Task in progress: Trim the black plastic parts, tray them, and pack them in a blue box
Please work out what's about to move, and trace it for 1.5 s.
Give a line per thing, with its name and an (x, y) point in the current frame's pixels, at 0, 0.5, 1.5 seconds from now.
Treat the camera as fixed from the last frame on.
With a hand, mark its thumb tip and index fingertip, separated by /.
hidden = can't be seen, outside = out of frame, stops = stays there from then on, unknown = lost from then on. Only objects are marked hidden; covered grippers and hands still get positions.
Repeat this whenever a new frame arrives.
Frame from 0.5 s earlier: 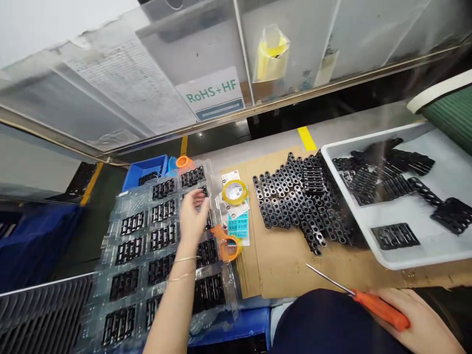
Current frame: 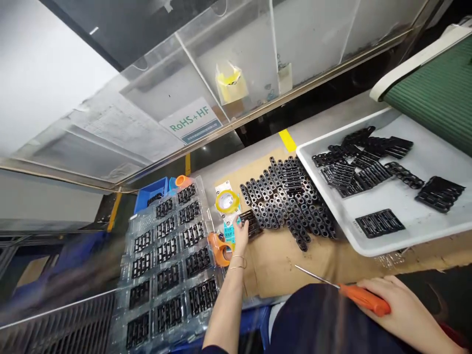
orange-handled screwdriver: (347, 291) (337, 289) hidden
black plastic part: (250, 224) (251, 249) (161, 251)
left hand: (246, 219)/(239, 214) (248, 232)/(249, 234) (161, 252)/(158, 246)

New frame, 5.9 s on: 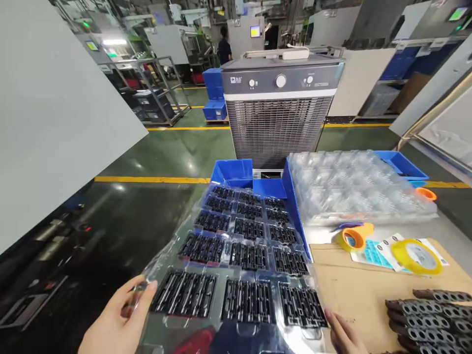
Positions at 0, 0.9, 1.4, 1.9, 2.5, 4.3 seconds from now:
clear plastic tray of black parts: (236, 261) (245, 228) (243, 209) (246, 210) (250, 212) (273, 245)
left hand: (155, 284)/(147, 283) (191, 224)/(187, 234) (199, 211)/(192, 213) (209, 215)/(204, 215) (232, 246)/(234, 241) (260, 263)/(263, 256)

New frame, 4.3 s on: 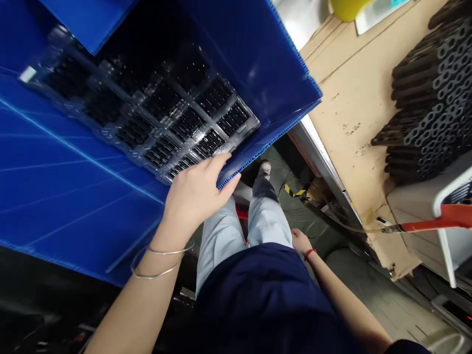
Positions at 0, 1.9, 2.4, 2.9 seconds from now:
left hand: (234, 176)/(229, 158) (193, 187)/(230, 173) (233, 209)/(242, 188) (258, 206)/(253, 198)

